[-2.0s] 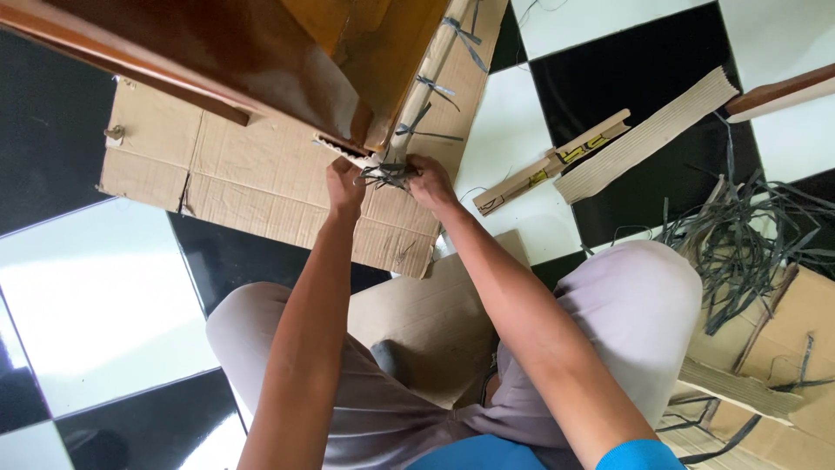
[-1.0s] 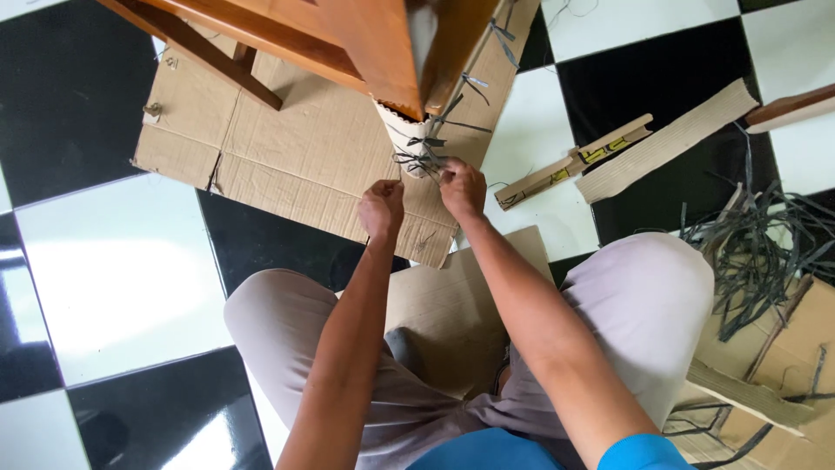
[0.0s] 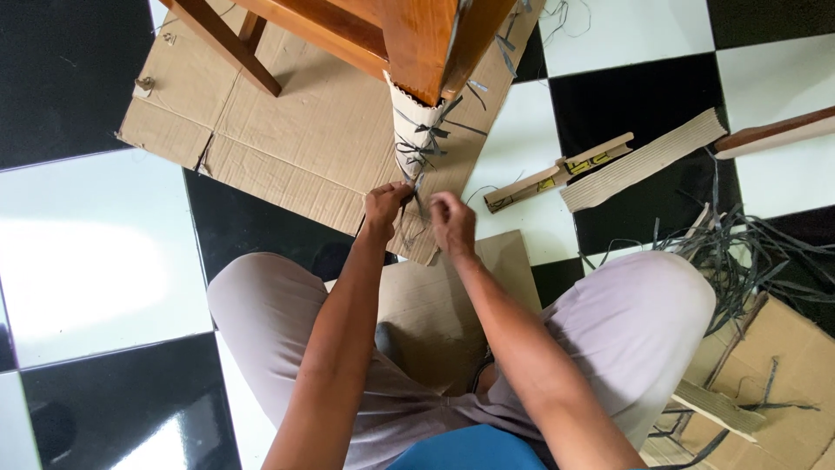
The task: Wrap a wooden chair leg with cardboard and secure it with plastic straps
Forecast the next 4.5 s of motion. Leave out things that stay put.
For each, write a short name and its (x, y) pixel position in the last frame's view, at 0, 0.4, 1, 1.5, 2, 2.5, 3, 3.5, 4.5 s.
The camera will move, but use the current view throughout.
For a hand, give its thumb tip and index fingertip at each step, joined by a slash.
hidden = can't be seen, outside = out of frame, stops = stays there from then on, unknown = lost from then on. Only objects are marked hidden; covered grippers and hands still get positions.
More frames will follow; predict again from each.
black plastic strap: (416, 196) (413, 190) (411, 187) (411, 190) (411, 183) (410, 183) (414, 188) (422, 180) (415, 175)
left hand: (412, 184)/(409, 187) (412, 186)/(408, 188) (414, 186)/(413, 186) (407, 194)/(404, 198) (399, 179)/(411, 180) (408, 185)/(412, 179) (409, 195)/(405, 194) (406, 190)/(399, 200) (396, 183)/(389, 193)
right hand: (433, 202)/(430, 202) (420, 185)/(413, 176) (419, 193)/(415, 180) (413, 193)/(407, 186) (415, 188)/(414, 187) (416, 190)/(414, 186) (426, 193)/(423, 186) (440, 180)/(440, 178) (430, 192)/(435, 182)

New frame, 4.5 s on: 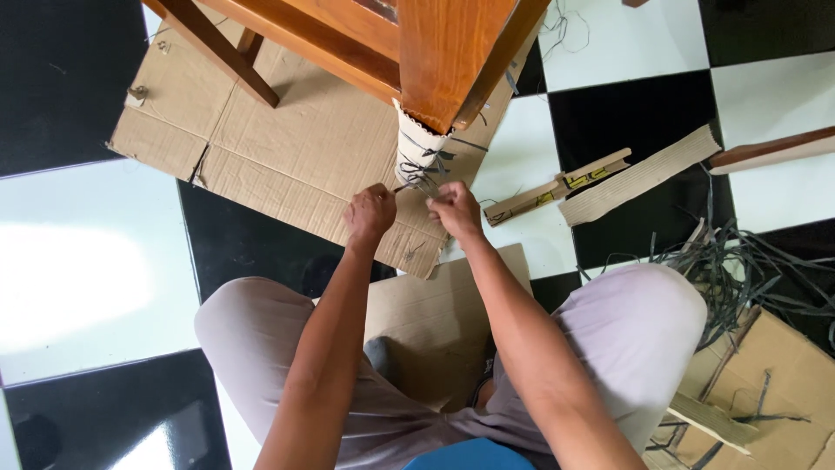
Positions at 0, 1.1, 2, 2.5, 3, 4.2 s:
left hand: (394, 192)/(387, 202) (401, 184)/(403, 183) (411, 188)/(409, 192) (414, 194)/(412, 193) (411, 190)/(409, 184) (409, 184)/(408, 182)
right hand: (428, 202)/(434, 191) (415, 195)/(410, 190) (417, 191)/(420, 190) (416, 195)/(416, 189) (413, 196)/(411, 189) (416, 210)/(415, 210)

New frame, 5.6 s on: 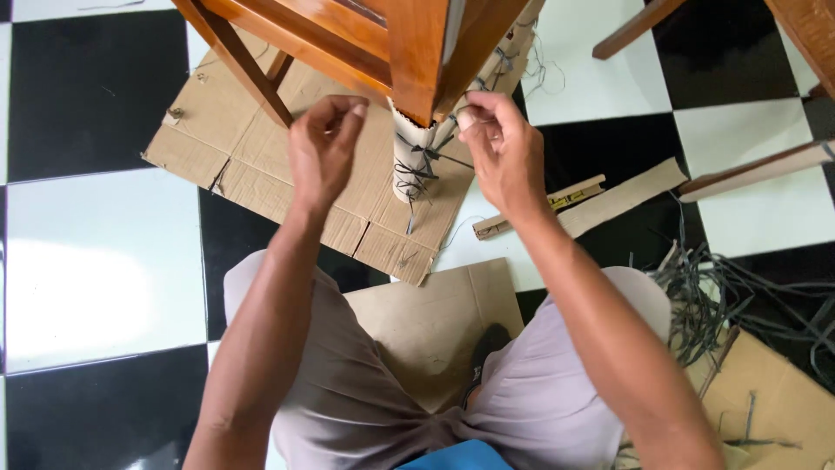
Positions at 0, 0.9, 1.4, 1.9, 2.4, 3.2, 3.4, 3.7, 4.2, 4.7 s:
glossy wooden chair: (365, 39) (371, 32) (397, 26) (406, 20) (392, 34) (377, 47) (365, 45) (376, 47) (384, 39) (401, 31)
large flattened cardboard sheet: (352, 176) (352, 176) (365, 175) (349, 177) (373, 183) stops
folded cardboard strip with yellow print: (555, 202) (555, 202) (555, 202) (555, 202) (555, 202) (568, 222) (581, 232) stops
flat corrugated cardboard strip: (622, 197) (622, 197) (622, 197) (622, 197) (622, 197) (622, 197) (631, 226) (647, 217) stops
left hand: (361, 114)/(363, 108) (396, 133)/(395, 122) (330, 94)/(330, 83) (220, 50)/(208, 24) (212, 37)/(236, 22) (206, 72)/(217, 40) (207, 84)/(213, 53) (218, 88)/(220, 65) (210, 90)/(235, 85) (232, 93)/(258, 89)
right hand: (465, 120)/(468, 97) (458, 117)/(492, 85) (515, 112)/(541, 71) (489, 155)/(537, 115) (499, 167)/(534, 129) (500, 249)/(508, 241) (512, 248)/(525, 248) (512, 239)/(520, 228) (465, 167)/(516, 131) (461, 147)/(523, 108)

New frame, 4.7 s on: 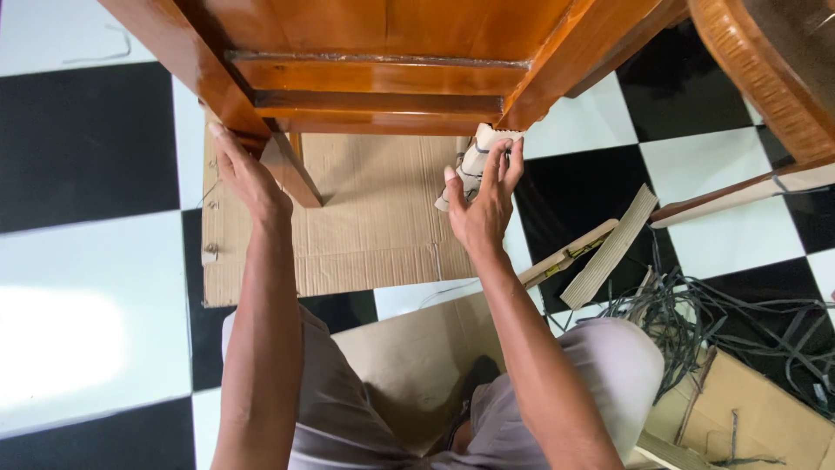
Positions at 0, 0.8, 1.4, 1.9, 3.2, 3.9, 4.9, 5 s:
glossy wooden chair: (385, 65) (373, 49) (402, 45) (407, 40) (368, 53) (468, 100) stops
large flattened cardboard sheet: (359, 211) (351, 185) (375, 183) (380, 186) (402, 198) (486, 208) stops
left hand: (220, 127)/(246, 122) (331, 161)/(338, 151) (334, 119)/(356, 133) (305, 108)/(341, 92) (438, 171)/(438, 176) (476, 313)/(476, 304) (487, 312)/(483, 311) (483, 312)/(484, 310)
right hand: (446, 174)/(503, 137) (521, 92)/(546, 57) (442, 93)/(473, 74) (414, 119)/(487, 92) (498, 146)/(494, 137) (533, 296)/(543, 289) (495, 302)/(496, 295) (500, 303)/(501, 296)

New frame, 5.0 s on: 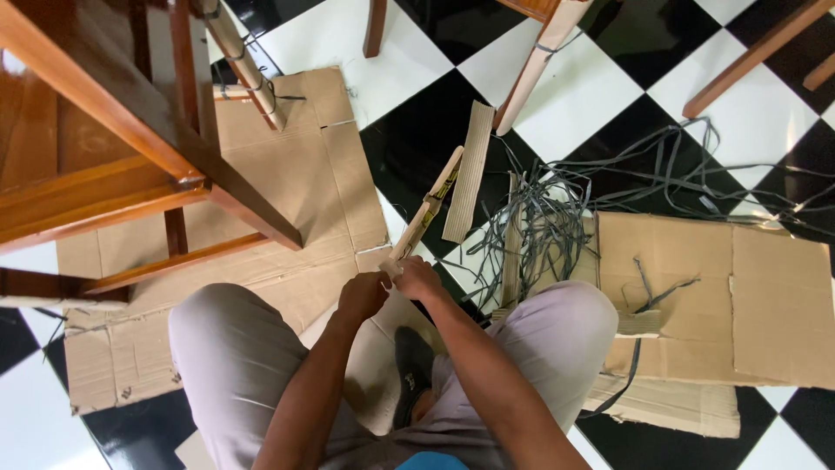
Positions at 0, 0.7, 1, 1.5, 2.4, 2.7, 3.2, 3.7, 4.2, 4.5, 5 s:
curled corrugated cardboard piece: (639, 324) (569, 319) (564, 317) (556, 307) (499, 312) (492, 312) (389, 247) (350, 252) (249, 234) (211, 225) (223, 220)
left hand: (384, 293)/(385, 290) (411, 281)/(416, 274) (433, 310)/(440, 296) (430, 321)/(436, 311) (451, 292)/(447, 279) (445, 282)/(436, 262) (396, 253)/(382, 242) (325, 263)/(313, 246) (219, 240)/(216, 236) (187, 226)/(182, 222) (187, 214)/(216, 207)
right hand: (397, 276)/(401, 266) (413, 273)/(416, 281) (441, 304)/(441, 304) (460, 313)/(467, 310) (444, 250)/(437, 240) (440, 247)/(431, 243) (395, 280)/(396, 266) (338, 268)/(342, 240) (240, 242)/(251, 196) (216, 221)/(215, 173) (215, 222)/(222, 186)

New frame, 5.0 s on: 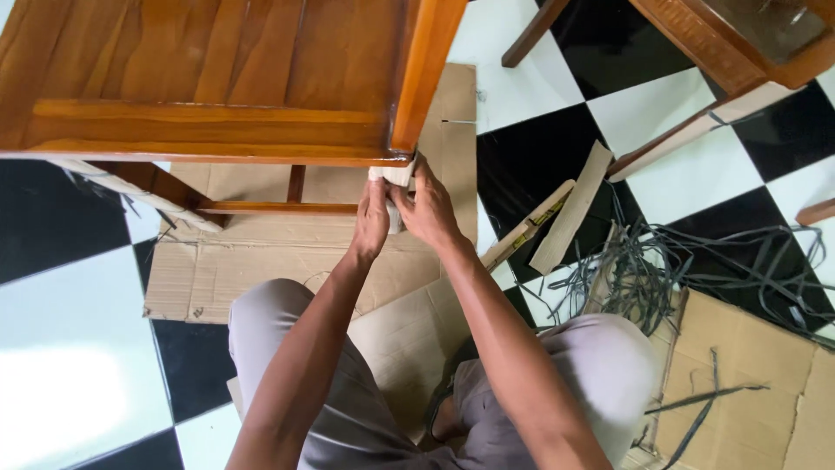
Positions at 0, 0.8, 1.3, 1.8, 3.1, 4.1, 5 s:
curled corrugated cardboard piece: (393, 187) (402, 205) (415, 211) stops
black plastic strap: hidden hidden hidden hidden (525, 260) (495, 247) (478, 239)
left hand: (380, 173)/(386, 173) (385, 198)/(388, 184) (426, 259)/(415, 257) (490, 317)/(491, 305) (506, 281)/(514, 275) (494, 254)/(495, 249) (485, 240)/(484, 236)
right hand: (392, 187)/(406, 157) (402, 223)/(417, 181) (452, 262)/(461, 235) (527, 313)/(538, 303) (547, 271)/(552, 261) (502, 268)/(500, 257) (480, 250)/(479, 245)

